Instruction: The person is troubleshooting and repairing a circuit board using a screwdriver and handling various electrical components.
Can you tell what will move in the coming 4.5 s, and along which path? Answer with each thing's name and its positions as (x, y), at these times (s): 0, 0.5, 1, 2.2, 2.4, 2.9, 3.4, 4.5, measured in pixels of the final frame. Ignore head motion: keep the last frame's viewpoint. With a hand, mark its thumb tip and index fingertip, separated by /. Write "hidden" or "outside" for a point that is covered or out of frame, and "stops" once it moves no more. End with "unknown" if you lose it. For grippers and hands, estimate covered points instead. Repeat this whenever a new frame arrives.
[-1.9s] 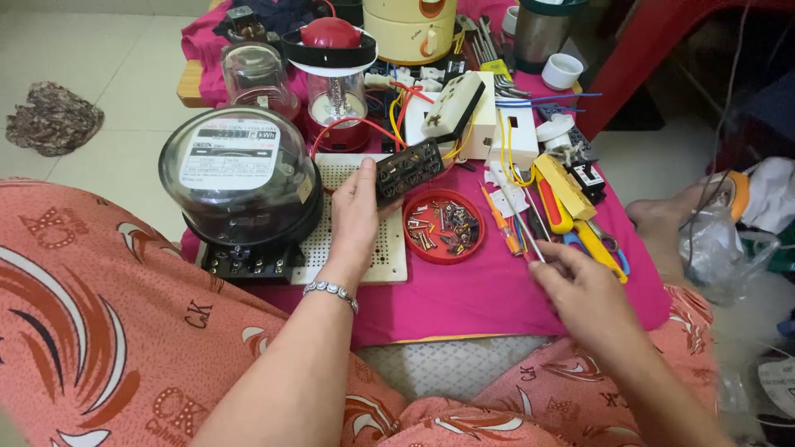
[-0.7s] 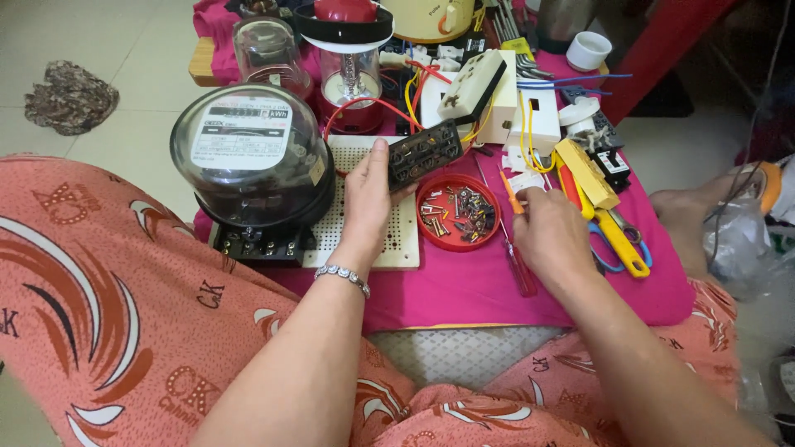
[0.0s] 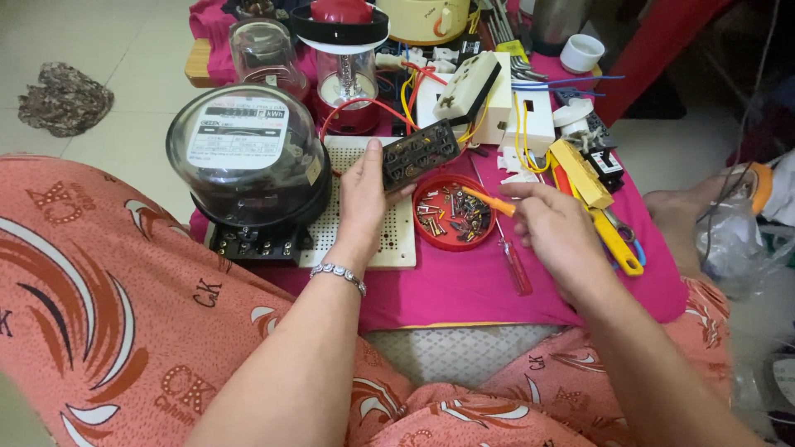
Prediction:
small orange tester screwdriver: (497, 205) (483, 196) (477, 206) (449, 188) (450, 195) (450, 196) (461, 194) (463, 191)
left hand: (372, 141)/(393, 148) (375, 140)/(398, 151) (379, 140)/(395, 147) (384, 143)/(402, 148) (383, 142)/(401, 148) (382, 145)/(399, 148) (386, 146)/(403, 156) (392, 145)/(409, 155)
right hand: (526, 209)/(502, 194) (493, 204)/(488, 193) (479, 211)/(469, 200) (457, 198)/(446, 184) (458, 209)/(446, 195) (457, 211)/(446, 196) (465, 209)/(456, 194) (466, 200)/(452, 187)

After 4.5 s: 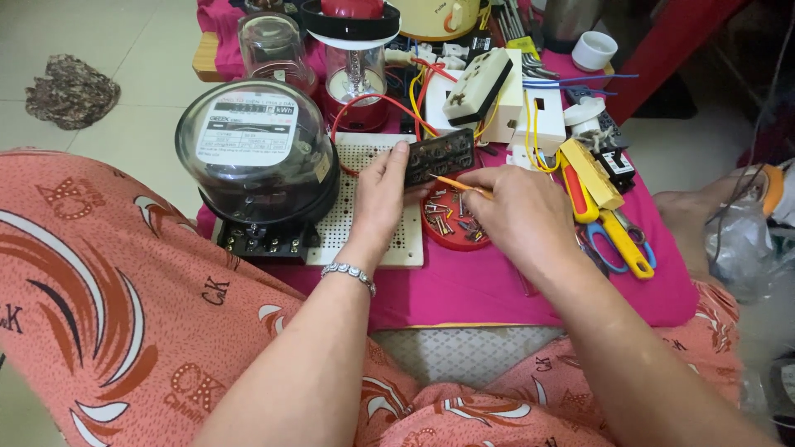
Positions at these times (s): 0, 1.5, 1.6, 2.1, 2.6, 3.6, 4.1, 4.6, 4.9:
small orange tester screwdriver: (472, 190) (460, 191) (460, 190) (449, 219) (453, 190) (452, 183) (455, 180) (459, 178) (473, 173)
right hand: (474, 199)/(460, 186) (462, 202)/(448, 184) (465, 202)/(451, 185) (451, 223)/(439, 220) (424, 181)/(413, 188) (421, 178)/(416, 186) (428, 183)/(426, 187) (432, 183)/(431, 187) (454, 181)/(455, 187)

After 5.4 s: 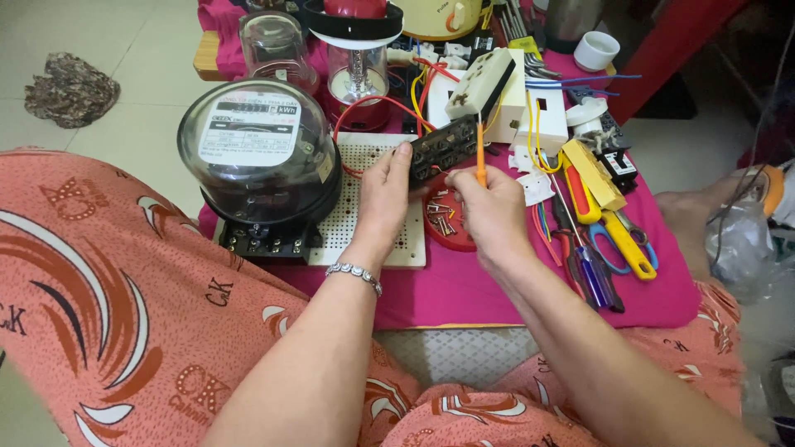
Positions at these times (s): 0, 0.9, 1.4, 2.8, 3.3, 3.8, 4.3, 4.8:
small orange tester screwdriver: (482, 173) (476, 164) (473, 170) (476, 185) (536, 213) (520, 206) hidden hidden
right hand: (454, 178)/(452, 183) (456, 170)/(451, 182) (440, 185)/(451, 187) (476, 194)/(467, 183) (534, 222)/(535, 201) (517, 212)/(514, 199) (484, 213)/(476, 200) (448, 166)/(445, 175)

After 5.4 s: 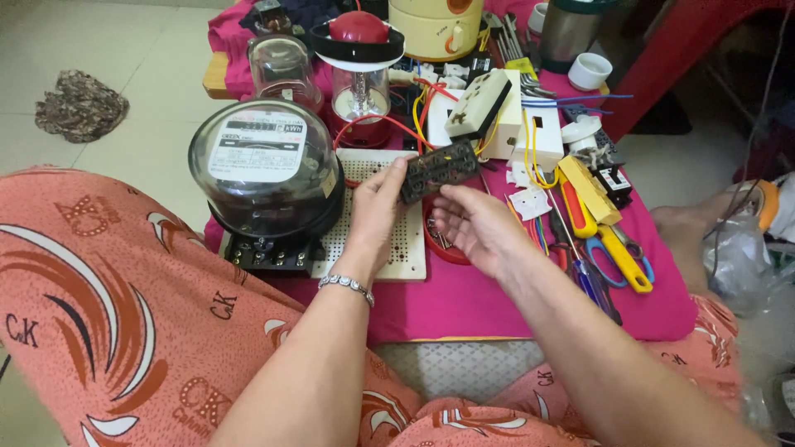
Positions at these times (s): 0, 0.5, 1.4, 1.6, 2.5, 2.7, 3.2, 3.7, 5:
black electrical socket block: (439, 170) (441, 172) (458, 165) (458, 167) (436, 138) (446, 142) (444, 132) (435, 136) (441, 153)
left hand: (402, 160)/(413, 161) (410, 161)/(413, 156) (446, 176)/(437, 160) (438, 179)/(433, 167) (415, 165)/(413, 158) (419, 166)/(417, 160) (411, 159)/(415, 153) (410, 156)/(410, 147) (409, 164)/(415, 156)
right hand: (441, 190)/(446, 194) (441, 193)/(443, 196) (464, 182)/(466, 183) (465, 182)/(466, 183) (432, 208)/(438, 225) (438, 213)/(433, 231) (440, 213)/(434, 236) (445, 217)/(456, 232) (524, 261)/(523, 252)

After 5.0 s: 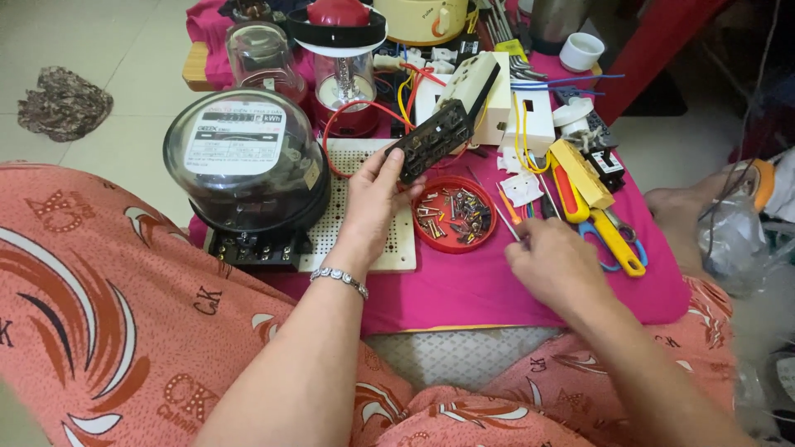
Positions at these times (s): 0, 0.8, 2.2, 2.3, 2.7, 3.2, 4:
long red-handled screwdriver: (512, 233) (516, 247) (513, 254) (514, 253) (508, 253) stops
right hand: (517, 248)/(517, 239) (520, 268)/(517, 234) (524, 254)/(511, 250) (515, 269)/(518, 257) (529, 255)/(510, 253) (523, 252)/(502, 260) (506, 274)/(501, 250)

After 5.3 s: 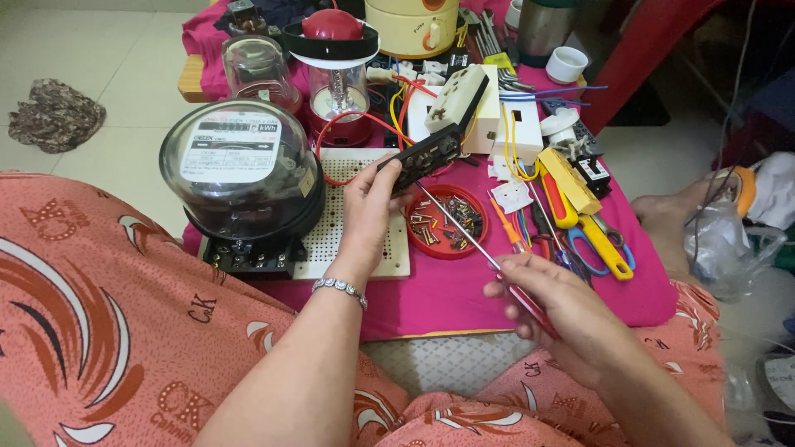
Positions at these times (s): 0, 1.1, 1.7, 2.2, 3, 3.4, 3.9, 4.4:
long red-handled screwdriver: (492, 263) (488, 262) (488, 267) (486, 262) (486, 255) (488, 244) (489, 245) (514, 239)
left hand: (393, 166)/(405, 155) (393, 166)/(407, 156) (401, 168)/(404, 156) (398, 166)/(405, 160) (382, 158)/(406, 161) (386, 159)/(400, 155) (391, 165)/(407, 155) (374, 159)/(391, 151)
right hand: (506, 264)/(491, 273) (500, 268)/(485, 270) (484, 281)/(475, 247) (482, 277)/(474, 242) (490, 268)/(476, 243) (498, 255)/(483, 233) (511, 255)/(486, 238) (516, 256)/(511, 223)

